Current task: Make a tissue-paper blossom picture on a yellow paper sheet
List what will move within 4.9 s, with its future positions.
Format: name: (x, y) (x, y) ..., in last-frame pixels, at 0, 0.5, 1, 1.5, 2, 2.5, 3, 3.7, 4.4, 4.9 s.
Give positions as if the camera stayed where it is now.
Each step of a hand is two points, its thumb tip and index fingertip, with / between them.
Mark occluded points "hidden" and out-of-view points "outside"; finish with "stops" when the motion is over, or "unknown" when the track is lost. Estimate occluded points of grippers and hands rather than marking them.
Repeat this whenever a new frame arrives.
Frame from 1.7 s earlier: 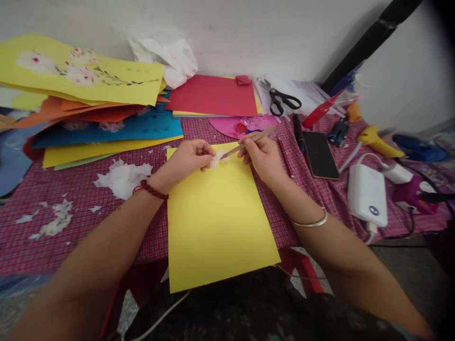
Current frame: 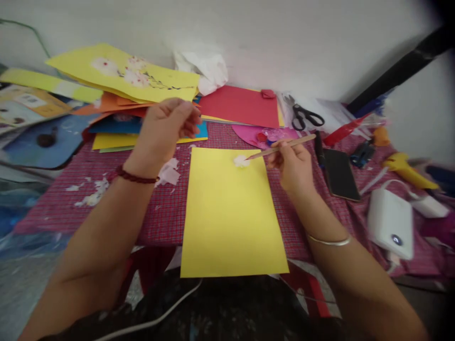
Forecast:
wooden pencil-like stick: (280, 148) (273, 151) (282, 145) (279, 148) (269, 150) (285, 146) (271, 151) (282, 147) (274, 152) (275, 148)
small white tissue square: hidden hidden (211, 151) (225, 153) (227, 157) (240, 162) stops
small white tissue square: hidden hidden hidden hidden hidden hidden hidden hidden (243, 153) (230, 167)
left hand: (196, 109)/(198, 120) (174, 166)/(175, 165) (216, 142)/(210, 144) (230, 156)/(224, 149) (230, 160)/(227, 159) (238, 163)/(236, 163) (239, 160)/(235, 155) (174, 156)/(170, 159) (231, 148)/(229, 151) (231, 168)/(225, 166)
right hand: (280, 138)/(274, 146) (271, 143)/(267, 150) (279, 136)/(273, 146) (275, 136)/(270, 148) (266, 139)/(263, 148) (284, 134)/(274, 147) (264, 148)/(257, 154) (280, 140)/(276, 146) (269, 142)/(267, 151) (273, 138)/(268, 149)

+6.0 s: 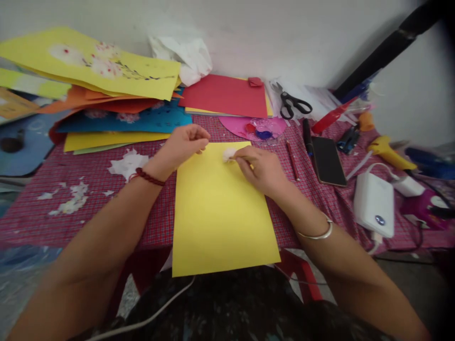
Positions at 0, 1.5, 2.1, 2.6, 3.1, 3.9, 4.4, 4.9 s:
wooden pencil-like stick: (241, 158) (262, 139) (280, 132) (266, 138) (274, 137) (264, 141) (259, 142) (275, 136)
small white tissue square: hidden (228, 151) (239, 157) (230, 153) (230, 153) (230, 153) hidden hidden
small white tissue square: hidden hidden hidden hidden hidden (190, 149) (228, 150) (233, 155)
left hand: (207, 142)/(208, 140) (226, 151)/(222, 149) (238, 157)/(237, 161) (226, 145)/(226, 142) (217, 143)/(217, 139) (189, 146)/(185, 149) (227, 149)/(222, 148) (226, 154)/(227, 156)
right hand: (239, 156)/(236, 158) (257, 129)/(258, 139) (273, 120)/(271, 133) (255, 131)/(258, 140) (268, 124)/(267, 136) (259, 130)/(259, 141) (253, 132)/(253, 140) (270, 122)/(265, 136)

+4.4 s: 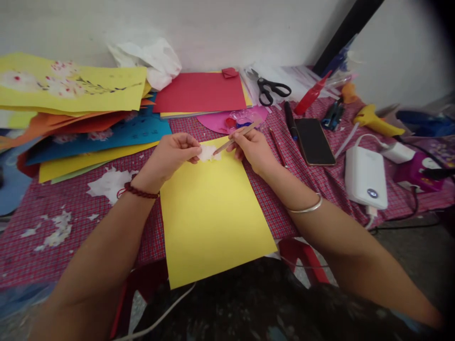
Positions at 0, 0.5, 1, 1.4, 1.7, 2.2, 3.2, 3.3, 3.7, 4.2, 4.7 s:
wooden pencil-like stick: (237, 137) (250, 129) (230, 143) (251, 130) (243, 135) (245, 133) (246, 132) (245, 132) (234, 140) stops
small white tissue square: (205, 152) (214, 156) stops
small white tissue square: hidden hidden hidden hidden hidden (180, 153) (193, 183) (193, 184) (198, 176) (205, 165) (204, 181)
left hand: (204, 152)/(199, 151) (207, 155)/(208, 157) (196, 141)/(196, 144) (113, 146)/(113, 149) (136, 175)/(132, 176) (178, 144)/(172, 148) (184, 193)/(199, 182) (184, 192)/(198, 182) (192, 180)/(194, 185) (205, 166)/(204, 167) (207, 179)/(204, 177)
right hand: (229, 129)/(231, 136) (241, 116)/(241, 131) (219, 146)/(221, 152) (243, 121)/(242, 130) (236, 128)/(235, 136) (236, 122)/(237, 135) (236, 120)/(237, 133) (235, 120)/(237, 134) (225, 130)/(229, 140) stops

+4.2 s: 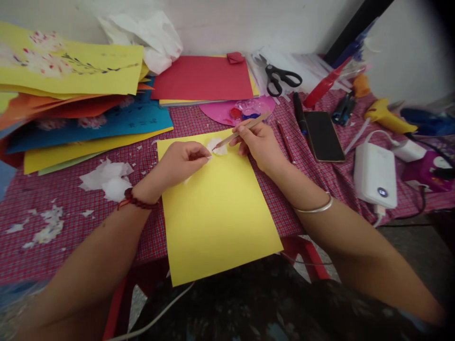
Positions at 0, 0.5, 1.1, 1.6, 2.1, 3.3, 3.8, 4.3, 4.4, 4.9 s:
wooden pencil-like stick: (241, 132) (241, 132) (255, 122) (230, 147) (237, 144) (243, 131) (246, 130) (245, 130) (243, 129) (252, 124)
small white tissue square: (209, 158) (208, 176) (219, 147) (215, 147) (217, 146) (217, 146) (217, 146) hidden hidden hidden
small white tissue square: hidden hidden (187, 175) (187, 175) (187, 175) (189, 172) (197, 152) (212, 152) (212, 150) (221, 147)
left hand: (209, 159)/(208, 161) (212, 174)/(209, 171) (213, 154)/(211, 154) (206, 146)/(205, 146) (186, 170)/(188, 162) (188, 175)/(191, 172) (202, 160)/(201, 146) (207, 157)/(204, 157) (210, 155)/(208, 157) (213, 153)/(214, 145)
right hand: (233, 120)/(235, 131) (233, 120)/(235, 130) (245, 111)/(242, 126) (221, 149)/(218, 152) (227, 144)/(223, 150) (235, 122)/(237, 130) (239, 118)/(240, 127) (239, 123)/(239, 128) (240, 124)/(239, 128) (247, 109)/(246, 123)

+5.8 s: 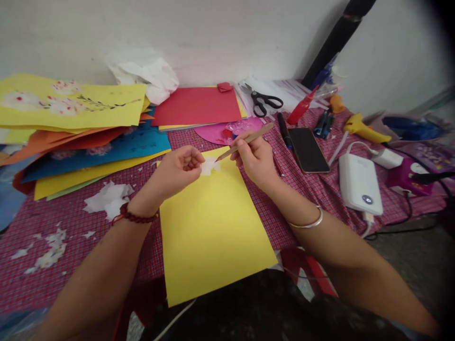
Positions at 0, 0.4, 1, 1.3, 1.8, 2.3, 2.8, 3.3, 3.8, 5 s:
wooden pencil-like stick: (244, 143) (238, 150) (226, 160) (246, 142) (242, 146) (242, 146) (231, 154) (230, 153) (231, 152) (234, 166)
small white tissue square: hidden hidden hidden hidden hidden (107, 186) (191, 167) (199, 177) (211, 172) (209, 165)
left hand: (204, 170)/(202, 164) (209, 168)/(209, 166) (151, 141)/(148, 144) (103, 178)/(101, 182) (107, 198)/(118, 192) (98, 181)/(92, 184) (190, 166)/(186, 159) (199, 179)/(197, 176) (209, 174)/(207, 168) (199, 166)/(198, 164)
right hand: (234, 136)/(234, 144) (227, 146)/(227, 154) (222, 158)/(223, 164) (242, 140)/(238, 143) (237, 145)/(235, 147) (236, 144)/(234, 147) (220, 150)/(225, 155) (221, 146)/(225, 152) (221, 144)/(226, 152) (218, 169)/(217, 175)

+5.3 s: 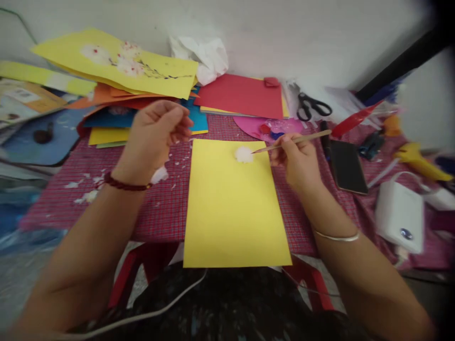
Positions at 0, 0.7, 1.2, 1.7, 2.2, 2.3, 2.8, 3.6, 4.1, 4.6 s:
wooden pencil-like stick: (291, 142) (286, 145) (286, 146) (287, 146) (288, 146) (288, 146) (288, 146) (286, 147) (284, 146) (273, 149)
small white tissue square: hidden hidden hidden hidden (163, 167) (162, 165) (156, 158) (155, 156) (198, 163) (241, 144)
left hand: (189, 116)/(188, 122) (152, 175)/(151, 179) (157, 170)/(160, 172) (153, 173)/(159, 171) (165, 170)/(167, 162) (163, 171)/(165, 161) (159, 162)/(158, 170) (148, 152)/(139, 154) (204, 166)/(201, 166) (240, 151)/(234, 139)
right hand: (281, 133)/(280, 145) (272, 143)/(273, 149) (272, 143)/(270, 149) (271, 142)/(272, 149) (271, 138)/(273, 149) (271, 136)/(273, 149) (271, 137)/(272, 149) (269, 140)/(270, 150) (271, 135)/(272, 149) (259, 140)/(262, 150)

